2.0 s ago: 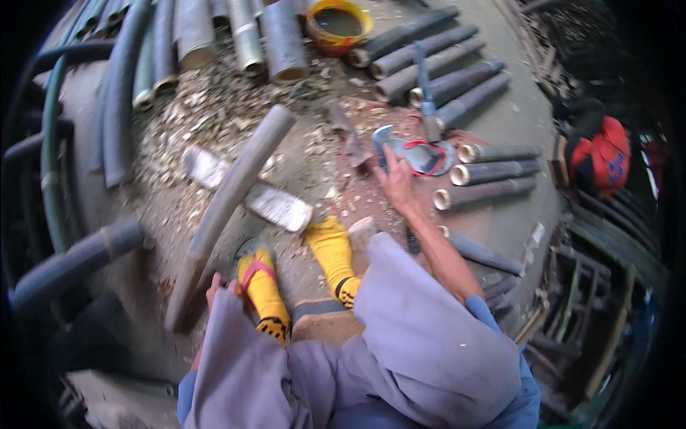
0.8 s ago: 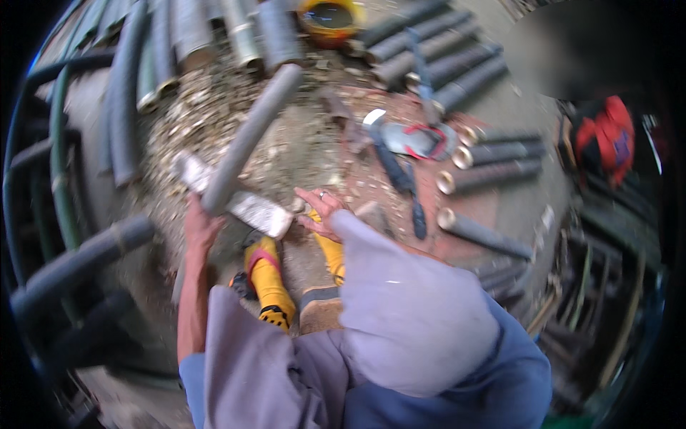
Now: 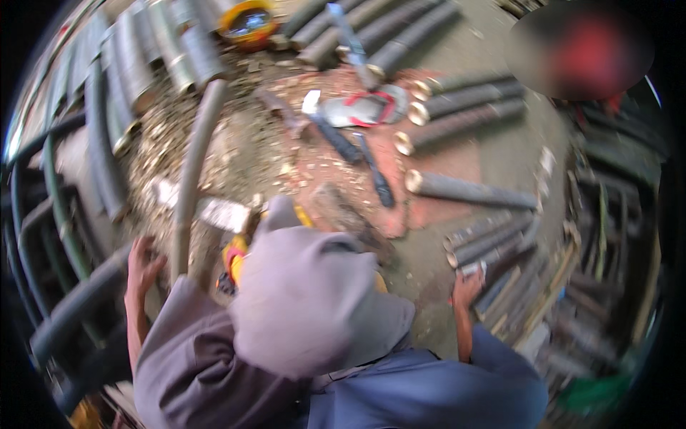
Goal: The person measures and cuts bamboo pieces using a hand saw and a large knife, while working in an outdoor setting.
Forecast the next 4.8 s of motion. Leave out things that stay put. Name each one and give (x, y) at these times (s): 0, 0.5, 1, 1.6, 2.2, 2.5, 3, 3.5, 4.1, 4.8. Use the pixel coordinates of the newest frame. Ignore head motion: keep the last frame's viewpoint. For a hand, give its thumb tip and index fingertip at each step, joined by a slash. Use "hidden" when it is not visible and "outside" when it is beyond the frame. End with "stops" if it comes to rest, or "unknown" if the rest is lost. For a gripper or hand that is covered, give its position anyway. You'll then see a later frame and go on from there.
long grey-brown bamboo pole: (185, 209) (185, 209) (193, 196) (180, 245) (185, 236) (185, 234) (189, 227) (187, 230) (187, 236) (186, 244)
hand saw with white handle: (491, 264) (520, 265) (461, 102) (274, 102) (229, 140) (187, 173) (197, 157) (190, 164) (242, 201) (197, 181)
left hand: (163, 261)/(153, 240) (156, 240)/(148, 221) (209, 201)/(189, 184) (207, 180)/(186, 170) (198, 163)/(203, 161) (201, 164)/(206, 159) (210, 166)/(209, 164) (209, 161)/(212, 160) (205, 169)/(199, 170) (208, 163)/(201, 167)
right hand: (459, 274)/(479, 264) (502, 263)/(503, 273) (495, 180)/(511, 162) (388, 163)/(387, 136) (350, 187)/(342, 159) (306, 205)/(295, 176) (310, 197)/(303, 165) (299, 200)/(289, 172) (335, 232)/(321, 208) (296, 202)/(281, 181)

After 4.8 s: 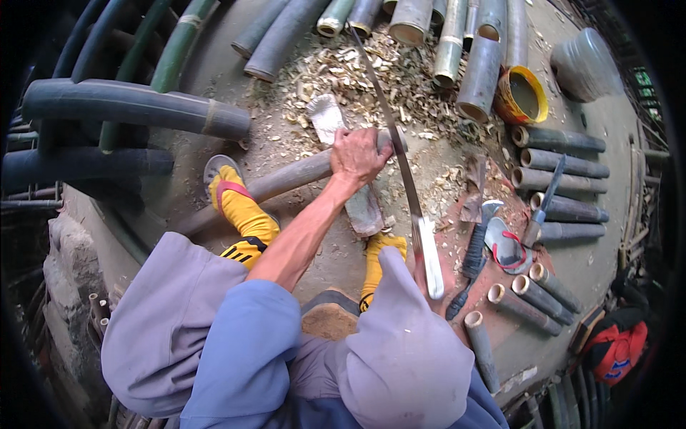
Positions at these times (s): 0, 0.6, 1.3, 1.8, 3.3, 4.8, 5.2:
long grey-brown bamboo pole: (289, 177) (294, 170) (360, 146) stops
hand saw with white handle: (412, 193) (464, 212) (432, 218) (424, 223) (409, 257) (409, 280) (404, 242)
left hand: (386, 145)/(373, 136) (281, 195)/(278, 167) (379, 162)/(377, 132) (365, 160)/(367, 131) (380, 147)/(371, 141) (377, 163)/(367, 140) (369, 168)/(368, 147)
right hand: (418, 262)/(429, 239) (462, 288)/(473, 276) (435, 300)/(448, 285) (423, 305)/(442, 285) (414, 332)/(425, 314) (407, 342)/(421, 323) (405, 310)/(418, 292)

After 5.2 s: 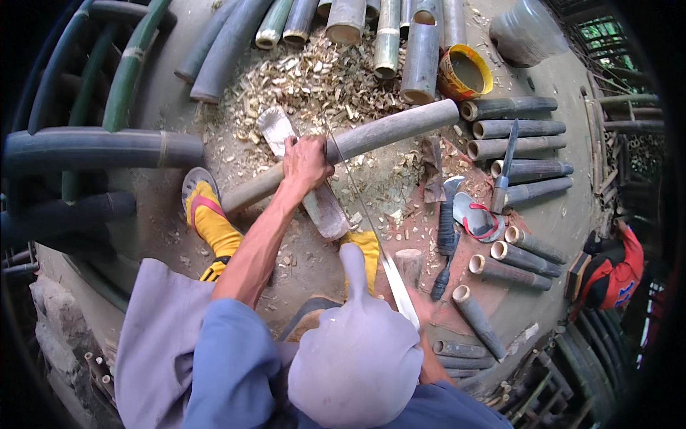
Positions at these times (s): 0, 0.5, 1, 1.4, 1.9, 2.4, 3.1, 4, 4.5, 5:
long grey-brown bamboo pole: (316, 154) (317, 154) (316, 156) (318, 157) (319, 158) (317, 157) (315, 159) (319, 160) (326, 174) (327, 161)
hand saw with white handle: (375, 236) (387, 261) (385, 259) (358, 198) (362, 205) (363, 207) (388, 278) (386, 271) (360, 211) (359, 199)
left hand: (327, 171)/(323, 151) (329, 168)/(327, 150) (331, 169)/(325, 144) (328, 169)/(325, 150) (329, 165)/(324, 146) (331, 169)/(324, 149) (326, 170)/(321, 149) (327, 172)/(323, 152) (335, 188)/(335, 165) (337, 175)/(332, 155)
right hand: (391, 300)/(399, 281) (399, 304)/(407, 290) (392, 315)/(404, 295) (376, 263)/(385, 242) (378, 271)/(389, 249) (383, 277)/(390, 254) (396, 327)/(407, 308) (400, 325)/(413, 304) (371, 278)/(384, 250) (364, 257)/(377, 224)

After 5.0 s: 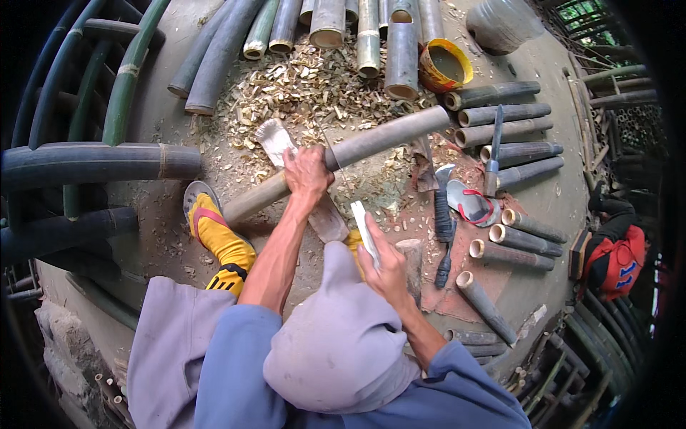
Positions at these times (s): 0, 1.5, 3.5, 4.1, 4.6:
long grey-brown bamboo pole: (316, 163) (303, 160) (301, 163) (302, 165) (291, 174)
hand saw with white handle: (350, 193) (390, 253) (388, 253) (381, 222) (530, 215)
left hand: (327, 176)/(321, 157) (312, 167)/(308, 151) (308, 169)/(306, 154) (311, 167)/(309, 150) (291, 214)/(272, 197)
right hand: (361, 248)/(370, 215) (413, 308)/(414, 288) (405, 304)/(408, 282) (408, 286)/(413, 266) (510, 244)/(521, 236)

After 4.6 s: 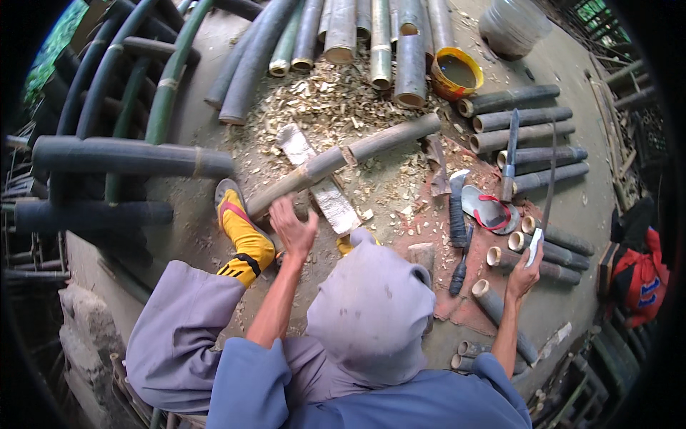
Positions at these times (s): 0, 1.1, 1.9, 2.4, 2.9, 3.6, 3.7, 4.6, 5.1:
long grey-brown bamboo pole: (319, 167) (319, 167) (319, 167) (319, 167) (320, 186) stops
hand saw with white handle: (544, 214) (519, 214) stops
large knife with dark handle: (457, 210) (457, 210) (457, 210) (457, 210) (457, 210) (463, 223) (452, 213) (330, 214) (331, 219)
black and orange tape measure: hidden (352, 235) (358, 155) (362, 153) stops
left hand: (311, 214)/(294, 197) (336, 229)/(337, 228) (226, 224)/(227, 226) (280, 188)/(272, 165) (336, 172)/(354, 152) stops
right hand: (528, 250)/(539, 241) (345, 245)/(351, 223) (359, 161)/(353, 140) (358, 161)/(353, 140) (395, 166)/(408, 140) (459, 217)/(473, 205) (443, 218)/(455, 207) (337, 228)/(332, 209) (336, 232)/(334, 216)

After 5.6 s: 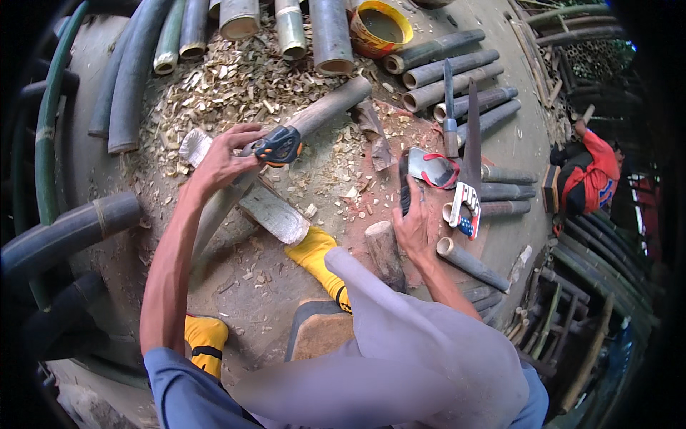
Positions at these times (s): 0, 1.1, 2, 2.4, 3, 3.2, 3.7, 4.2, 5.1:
long grey-brown bamboo pole: (241, 177) (217, 207) (223, 192) (220, 187) (222, 179) (226, 178) (230, 175) stops
hand saw with white handle: (471, 172) (471, 172) (471, 172) (471, 172) (467, 163) (471, 165) (467, 165) (472, 167) (292, 242)
black and orange tape measure: (279, 146) (354, 238) (311, 150) stops
whitish wooden block: (249, 191) (249, 191) (220, 199) (227, 204) stops
left hand: (257, 167)/(265, 135) (328, 241)/(319, 239) (230, 209)/(209, 180) (229, 209)/(207, 181) (229, 202)/(207, 176) (232, 200)/(210, 174) (237, 199)/(214, 168) (240, 187)/(220, 158) (233, 177)/(220, 169)
right hand: (396, 205)/(409, 175) (358, 249)/(353, 223) (267, 243)/(250, 205) (333, 215)/(332, 189) (462, 201)/(465, 179) (460, 203)/(463, 193) (454, 223)/(459, 210) (468, 255)/(483, 227) (347, 297)/(341, 269)

